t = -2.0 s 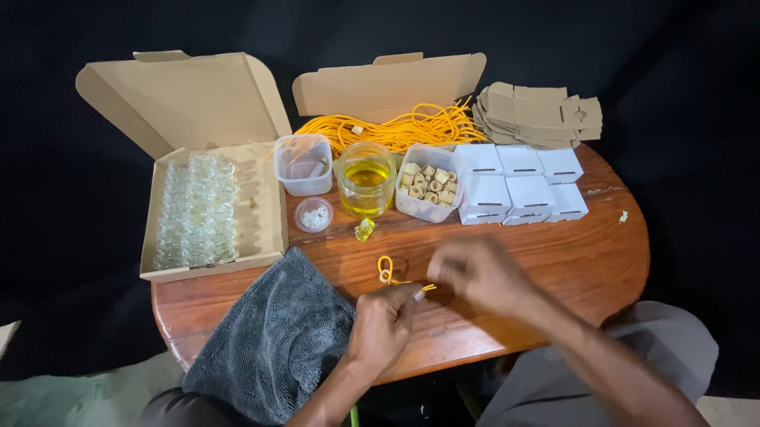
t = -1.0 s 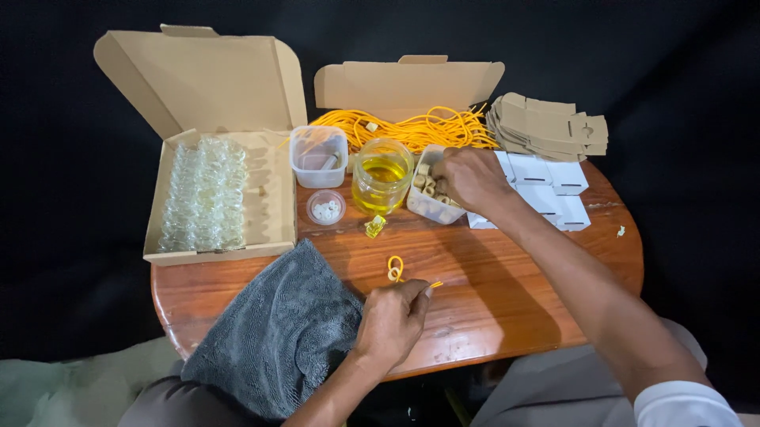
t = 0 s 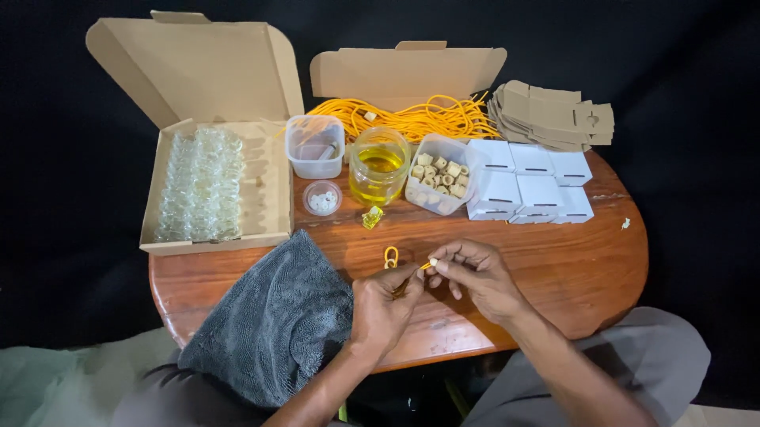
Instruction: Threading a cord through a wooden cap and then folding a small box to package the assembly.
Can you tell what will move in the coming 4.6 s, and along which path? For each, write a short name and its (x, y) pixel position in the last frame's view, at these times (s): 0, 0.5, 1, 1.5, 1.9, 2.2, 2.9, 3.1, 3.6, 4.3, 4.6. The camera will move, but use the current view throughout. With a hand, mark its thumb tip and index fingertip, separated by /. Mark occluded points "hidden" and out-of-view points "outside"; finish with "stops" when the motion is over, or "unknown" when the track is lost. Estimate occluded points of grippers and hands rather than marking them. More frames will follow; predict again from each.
orange cord: (423, 268) (425, 266) (423, 264) (403, 264) (401, 262) (400, 261) (408, 265) (441, 270) (479, 259) (449, 277) (449, 275)
wooden cap: (391, 264) (390, 263) (389, 262) (387, 260) (385, 260) (385, 259) (392, 261) (398, 265) (412, 274) (432, 287) (434, 279)
small wooden bead: (433, 262) (432, 259) (433, 259) (433, 258) (433, 258) (427, 264) (434, 277) (435, 278) (437, 278) (439, 280) (447, 274)
left hand: (419, 276)/(428, 275) (418, 275)/(423, 270) (417, 271)/(421, 266) (421, 279)/(417, 262) (422, 279)/(418, 259) (419, 275)/(415, 262) (425, 283)/(434, 272) (427, 277)/(432, 262) (416, 270)/(422, 259) (443, 299)/(439, 278) (435, 291)/(430, 277)
right hand: (437, 265)/(433, 256) (436, 263)/(431, 256) (435, 264)/(432, 257) (435, 266)/(433, 259) (436, 266)/(435, 259) (431, 270)/(429, 263) (439, 278)/(437, 284) (457, 271)/(457, 274) (574, 221)/(570, 219) (449, 282)/(438, 269) (451, 278)/(443, 269)

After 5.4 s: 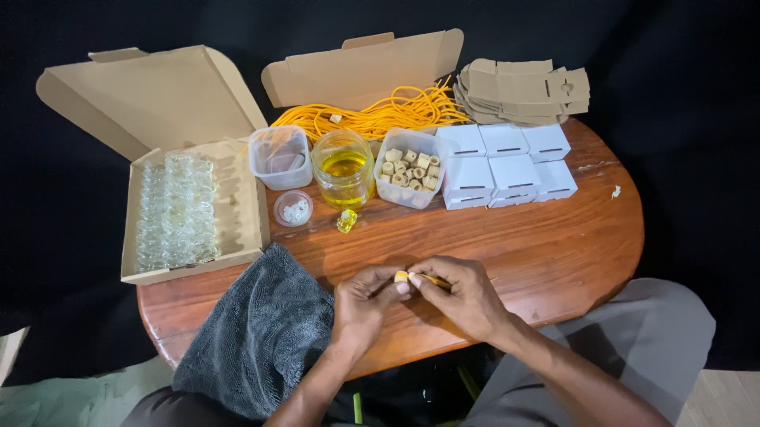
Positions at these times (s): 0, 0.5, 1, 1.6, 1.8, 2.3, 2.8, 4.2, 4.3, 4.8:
orange cord: (433, 280) (428, 272) (411, 276) (457, 260) (423, 278) (424, 271) (431, 263) hidden hidden hidden
wooden cap: (401, 278) (403, 277) (403, 279) (403, 284) (406, 283) (417, 272) (427, 264) (420, 275) stops
small wooden bead: (412, 275) (414, 271) (416, 274) (417, 277) (418, 279) (429, 270) hidden hidden hidden hidden
small glass bottle of yellow liquid: (347, 222) (347, 222) (347, 222) (347, 222) (347, 222) (350, 222) (410, 281) stops
left hand: (409, 285)/(407, 273) (404, 285)/(412, 264) (403, 281)/(410, 266) (399, 280)/(379, 243) (363, 254)/(356, 248) (359, 226)/(346, 219) (420, 289)/(416, 272) stops
right hand: (414, 280)/(408, 279) (421, 276)/(410, 268) (412, 279)/(402, 276) (403, 290)/(396, 277) (407, 288)/(399, 273) (419, 278)/(409, 264) (434, 268)/(419, 256) (419, 285)/(423, 279) (423, 287)/(436, 282) (419, 293)/(415, 272)

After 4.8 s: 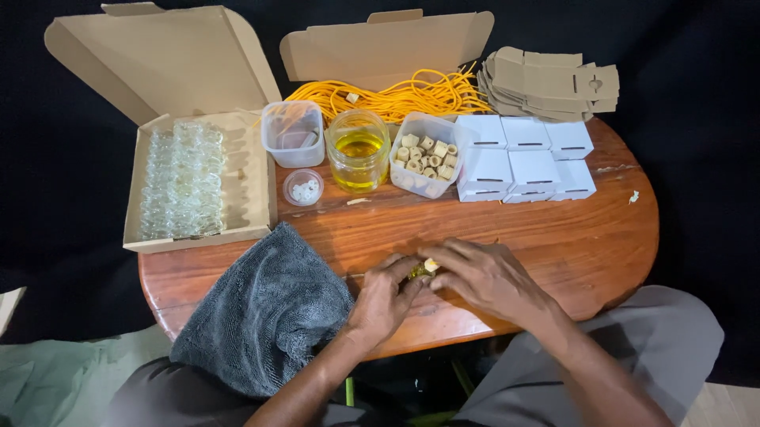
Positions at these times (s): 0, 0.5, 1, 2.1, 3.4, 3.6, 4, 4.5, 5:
orange cord: hidden (475, 244) (439, 244) (397, 251) (373, 225) (357, 238) stops
wooden cap: (430, 264) (431, 265) (404, 242) (356, 211) (360, 202) stops
small wooden bead: hidden hidden (413, 243) (365, 211) hidden hidden hidden hidden hidden
small glass bottle of yellow liquid: (419, 272) (419, 272) (392, 249) (352, 220) (357, 212) stops
left hand: (424, 280)/(427, 261) (426, 281)/(426, 265) (399, 255)/(397, 237) (359, 222)/(349, 208) (411, 266)/(424, 253) (414, 260)/(409, 222) (358, 222)/(370, 207) (380, 225)/(394, 208) (384, 240)/(391, 228)
right hand: (428, 283)/(426, 262) (425, 268)/(423, 262) (467, 244)/(467, 249) (448, 245)/(434, 241) (454, 243)/(444, 225) (477, 237)/(446, 216) (535, 135)/(520, 124) (509, 91)/(507, 77) (526, 82)/(515, 78)

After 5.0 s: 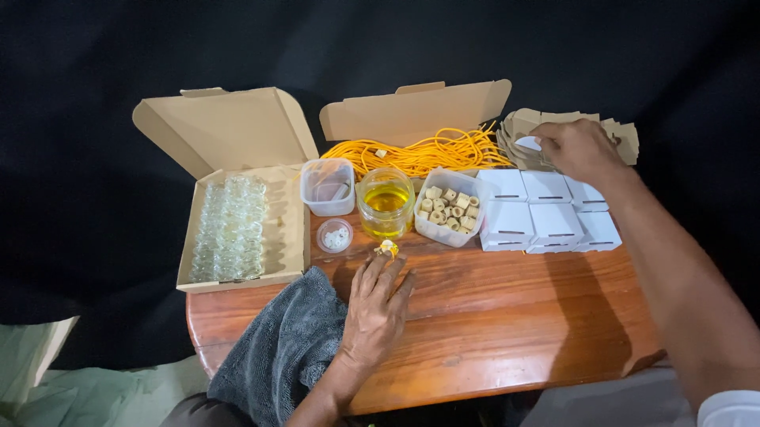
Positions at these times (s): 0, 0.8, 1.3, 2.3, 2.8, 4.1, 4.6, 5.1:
small foldable cardboard box blank: (568, 133) (437, 285) (453, 327) (442, 339) (451, 341) (473, 336) (470, 345) (475, 371)
left hand: (406, 288)/(412, 277) (414, 312)/(407, 290) (421, 310)/(439, 321) (436, 327)/(435, 286) (440, 327)/(431, 290) (453, 342)/(457, 301) (453, 355)/(455, 307) (434, 325)/(430, 290)
right hand: (542, 138)/(531, 135) (479, 317)/(526, 259) (469, 305)/(469, 263) (433, 390)/(438, 305) (477, 397)/(464, 360) (488, 424)/(504, 332) (471, 392)/(472, 346) (529, 397)/(510, 379)

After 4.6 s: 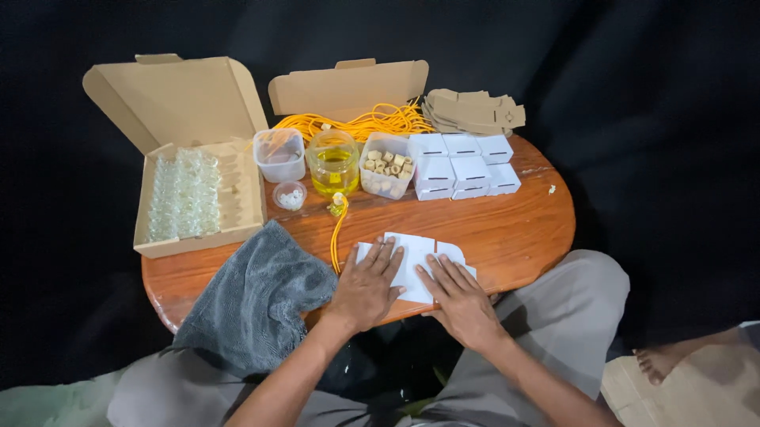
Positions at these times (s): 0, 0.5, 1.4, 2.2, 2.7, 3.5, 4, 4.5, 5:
small foldable cardboard box blank: (416, 266) (421, 276) (406, 263) (407, 262) (405, 278) (401, 266) (391, 268) (391, 276) (392, 276)
left hand: (404, 288)/(402, 248) (385, 253)/(379, 227) (395, 273)/(390, 239) (391, 272)/(388, 235) (390, 269)/(385, 228) (373, 248)/(379, 233) (373, 248)/(375, 234) (370, 246)/(365, 232) (367, 245)/(367, 223)
right hand: (421, 311)/(417, 269) (464, 296)/(448, 286) (421, 340)/(416, 256) (424, 323)/(423, 255) (398, 261)/(394, 223) (412, 240)/(405, 214) (401, 232)/(396, 219) stops

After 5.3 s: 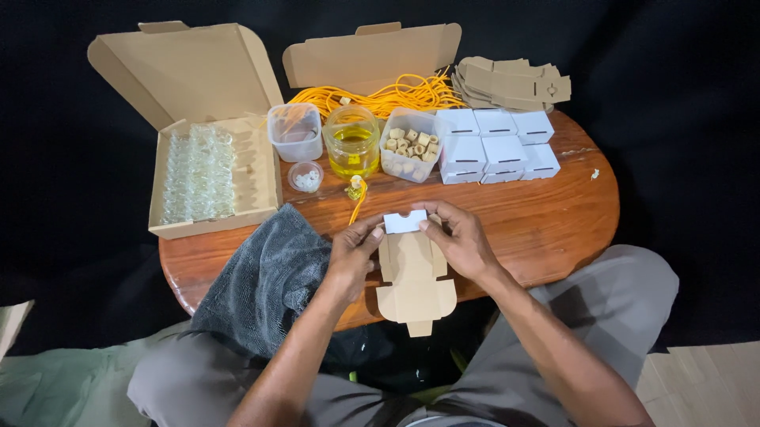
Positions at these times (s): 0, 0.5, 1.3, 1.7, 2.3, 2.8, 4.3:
orange cord: (356, 208) (356, 208) (356, 208) (356, 208) (356, 208) (356, 208) (385, 189)
wooden cap: (356, 180) (356, 180) (356, 180) (356, 180) (356, 180) (356, 180) (405, 161)
small glass bottle of yellow liquid: (354, 191) (354, 191) (354, 191) (354, 191) (354, 191) (354, 191) (390, 168)
small foldable cardboard box blank: (412, 268) (413, 268) (414, 276) (417, 273) (422, 268) (418, 262) (422, 251)
left hand: (384, 231)/(389, 212) (389, 232)/(390, 216) (390, 232)/(395, 223) (396, 230)/(396, 221) (399, 235)/(394, 221) (397, 234)/(396, 221) (382, 239)/(385, 221)
right hand: (422, 224)/(415, 205) (418, 229)/(412, 207) (408, 237)/(401, 212) (428, 226)/(421, 205) (430, 224)/(419, 202) (394, 275)/(413, 195) (399, 176)/(400, 154)

